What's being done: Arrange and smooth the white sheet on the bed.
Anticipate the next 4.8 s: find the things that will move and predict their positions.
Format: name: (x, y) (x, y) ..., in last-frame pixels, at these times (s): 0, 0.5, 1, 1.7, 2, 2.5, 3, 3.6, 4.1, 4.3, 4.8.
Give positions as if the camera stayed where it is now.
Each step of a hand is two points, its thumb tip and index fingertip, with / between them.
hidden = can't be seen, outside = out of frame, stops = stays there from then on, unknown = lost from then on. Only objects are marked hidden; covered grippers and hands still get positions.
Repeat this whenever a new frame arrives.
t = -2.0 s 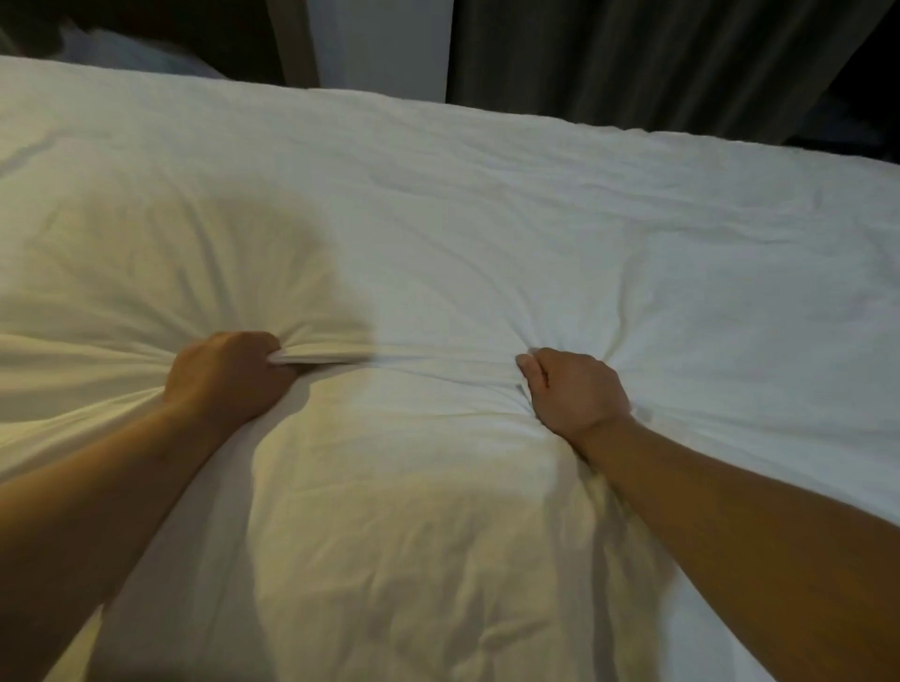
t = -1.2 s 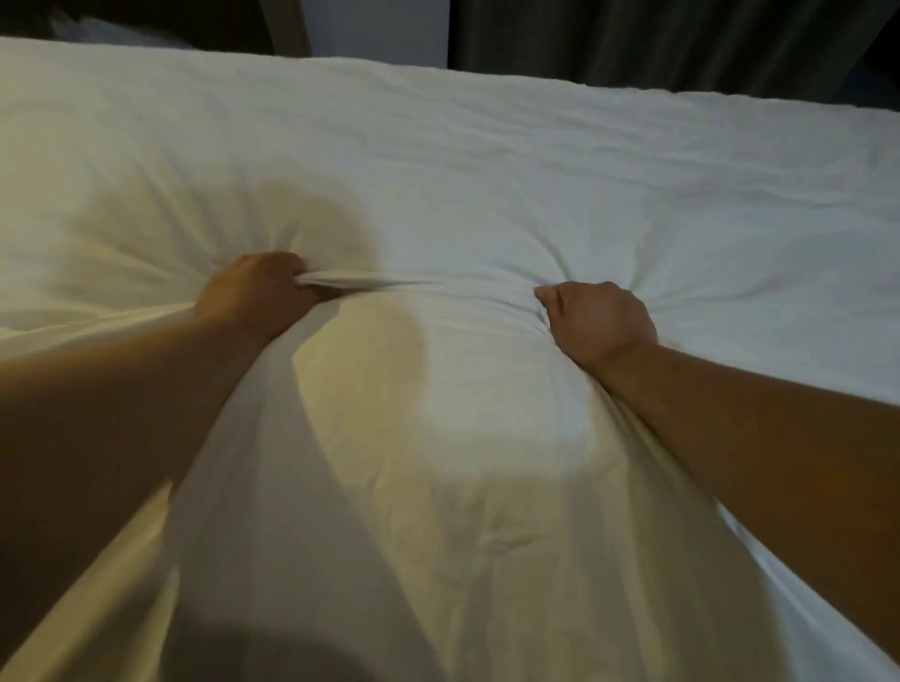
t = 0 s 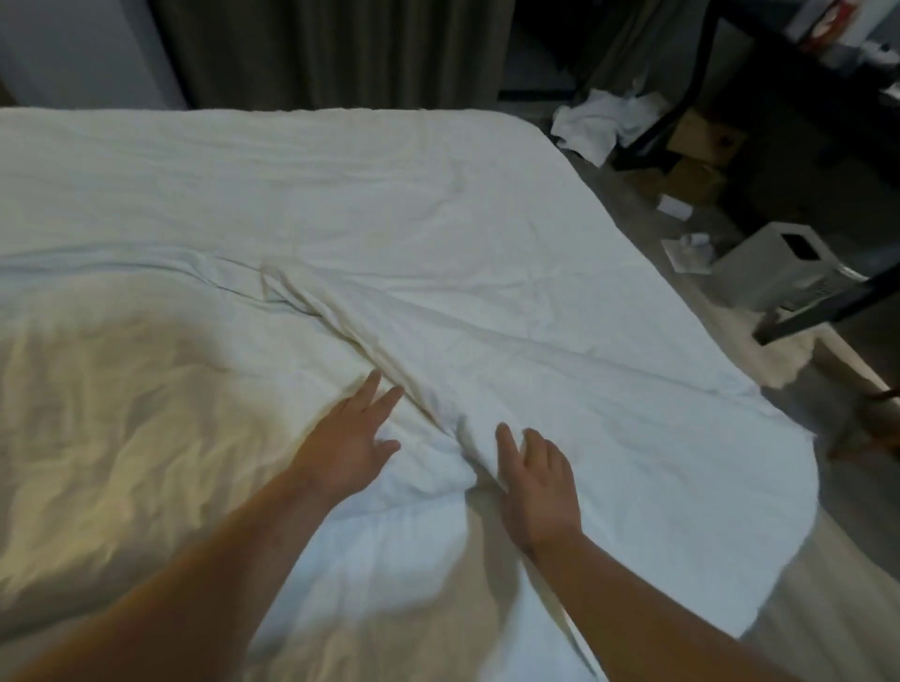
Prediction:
white quilt: (323, 316) (433, 311) (445, 268) (419, 239) (434, 249) (436, 285) (460, 266) (517, 230) (547, 205) (530, 201) (564, 195)
left hand: (404, 439)/(397, 383) (501, 324)/(483, 326) (516, 274)/(493, 287) (507, 225)/(489, 241) (519, 234)/(488, 215) (602, 297)/(540, 297) (588, 284)/(533, 295) (656, 296)/(652, 324) (644, 261)/(657, 269) (627, 228)/(638, 236) (712, 324)/(706, 337)
right hand: (517, 513)/(510, 448) (597, 415)/(601, 405) (681, 333)/(677, 329) (632, 217)/(634, 218) (619, 229)/(619, 228) (598, 266)/(574, 244) (569, 259)/(552, 250) (590, 253)/(570, 246) (594, 212)/(578, 214) (575, 178)/(557, 177) (584, 201)/(562, 203)

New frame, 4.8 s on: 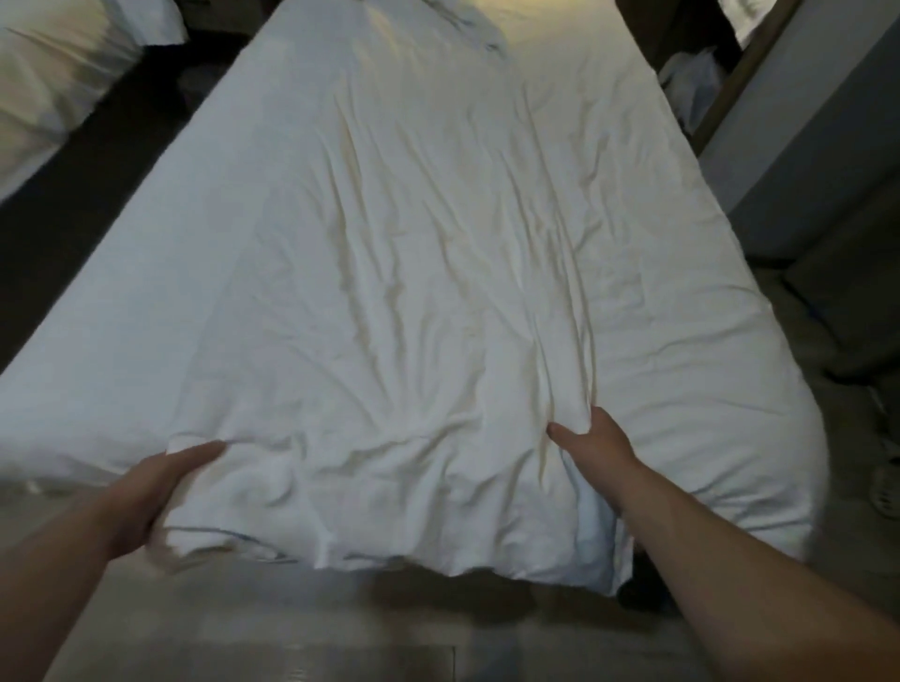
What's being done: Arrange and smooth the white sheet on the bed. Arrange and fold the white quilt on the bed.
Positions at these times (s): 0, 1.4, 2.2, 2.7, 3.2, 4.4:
white quilt: (485, 253) (472, 273) (509, 227) stops
left hand: (224, 451)/(224, 469) (325, 469)/(299, 388) outside outside outside outside
right hand: (547, 423)/(561, 411) (520, 465)/(551, 411) outside outside outside outside

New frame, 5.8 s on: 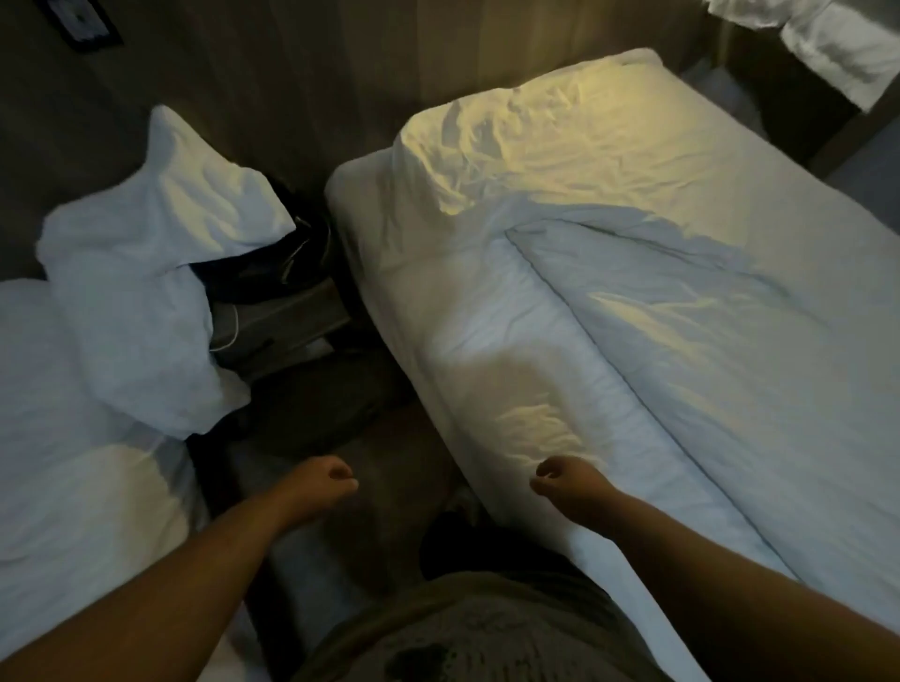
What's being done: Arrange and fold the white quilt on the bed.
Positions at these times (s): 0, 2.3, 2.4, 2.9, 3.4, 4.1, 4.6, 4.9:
white quilt: (731, 295) (607, 186) (606, 184) (620, 214) (620, 212) (617, 220) (642, 265) (675, 286)
left hand: (350, 483)/(347, 477) (480, 45)/(495, 44) (503, 46)/(499, 51) (517, 123)/(492, 109) (533, 76)/(521, 56) (500, 99)/(487, 86) (616, 158)/(624, 136) (661, 172)/(664, 163)
right hand: (532, 482)/(538, 484) (599, 104)/(596, 115) (618, 102)/(612, 113) (631, 169)/(634, 179) (689, 104)/(700, 111) (663, 148)/(674, 155) (709, 200)/(718, 201) (746, 233)/(749, 245)

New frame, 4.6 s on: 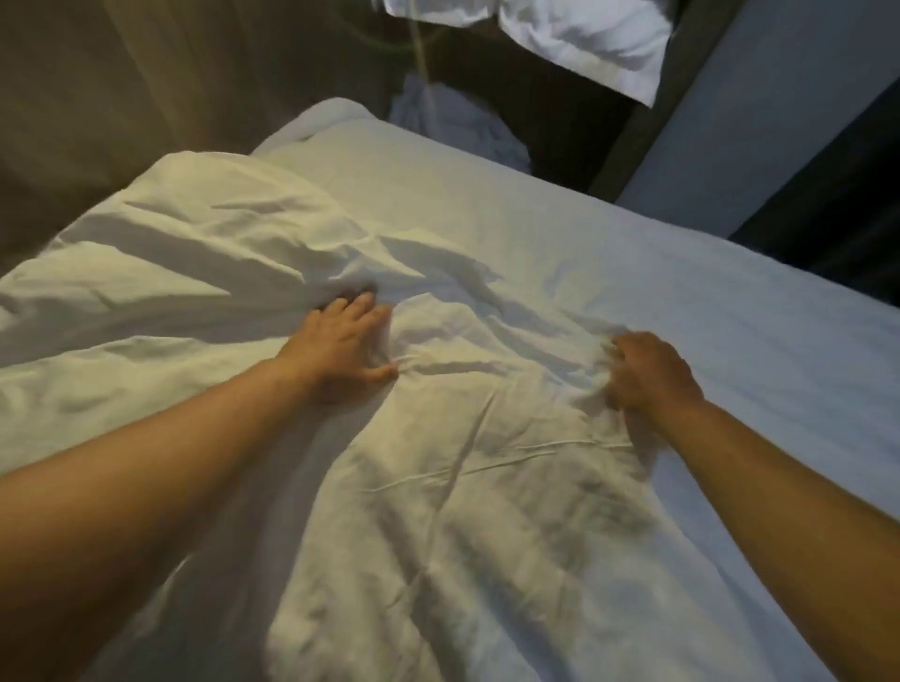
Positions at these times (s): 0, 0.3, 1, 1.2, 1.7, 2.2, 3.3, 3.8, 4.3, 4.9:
white quilt: (506, 408) (579, 404) (603, 428) (594, 465) outside stops
left hand: (398, 366)/(386, 303) (490, 339)/(481, 311) (462, 568)/(437, 491) outside/(362, 636) unknown
right hand: (607, 373)/(611, 355) (690, 400)/(695, 407) (603, 535)/(620, 503) (575, 646)/(582, 600) outside unknown

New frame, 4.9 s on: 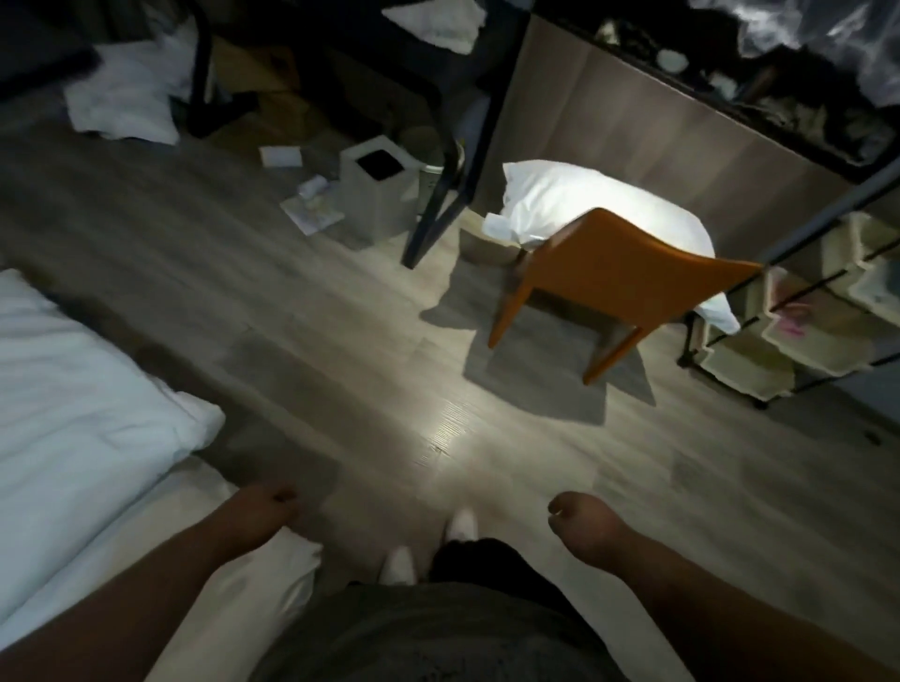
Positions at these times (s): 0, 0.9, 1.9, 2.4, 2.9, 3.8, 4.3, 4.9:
white quilt: (70, 436) (70, 436) (70, 436) (70, 436) (70, 436) (70, 436) outside outside
left hand: (299, 503)/(300, 512) (230, 285)/(222, 302) outside/(2, 156) outside outside outside outside outside
right hand: (553, 515)/(551, 508) (376, 210)/(377, 217) (100, 42)/(108, 44) outside outside outside outside outside

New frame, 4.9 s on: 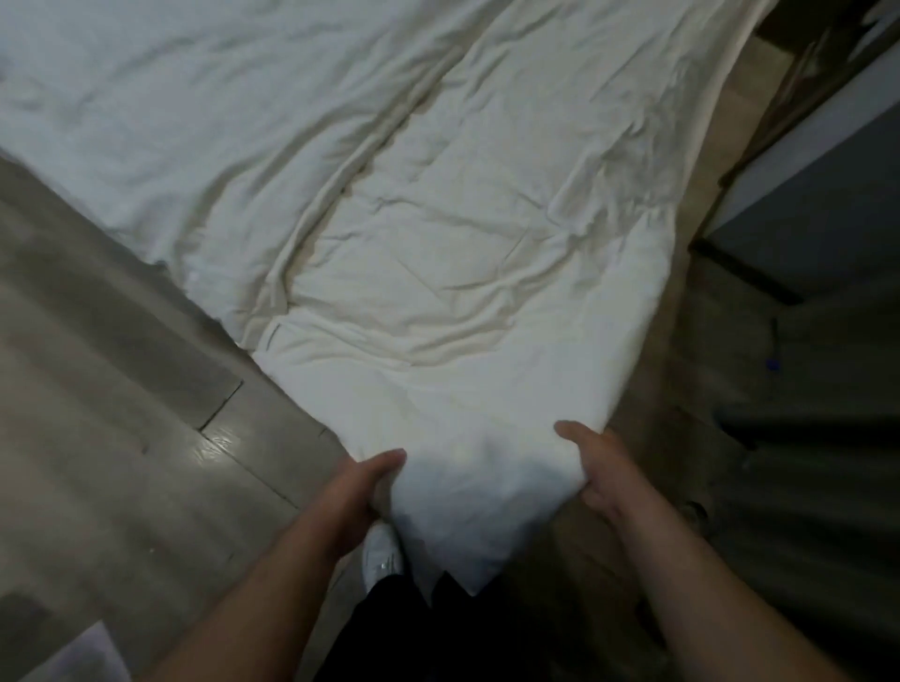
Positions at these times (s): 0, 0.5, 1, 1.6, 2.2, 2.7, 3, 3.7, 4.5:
white quilt: (394, 183) (419, 69) outside (375, 48) (359, 49) (373, 63) (366, 62) (387, 23) (387, 23)
left hand: (407, 460)/(407, 457) (283, 386)/(312, 327) (68, 46)/(106, 68) (50, 155)/(60, 167) outside (106, 129)/(91, 107) (191, 166)/(180, 146) (319, 125)/(314, 172) (514, 225)/(502, 236)
right hand: (551, 428)/(554, 420) (519, 208)/(543, 145) outside (105, 30)/outside outside (165, 73)/(157, 36) (281, 164)/(306, 140) (465, 206)/(459, 191) (728, 318)/(732, 321)

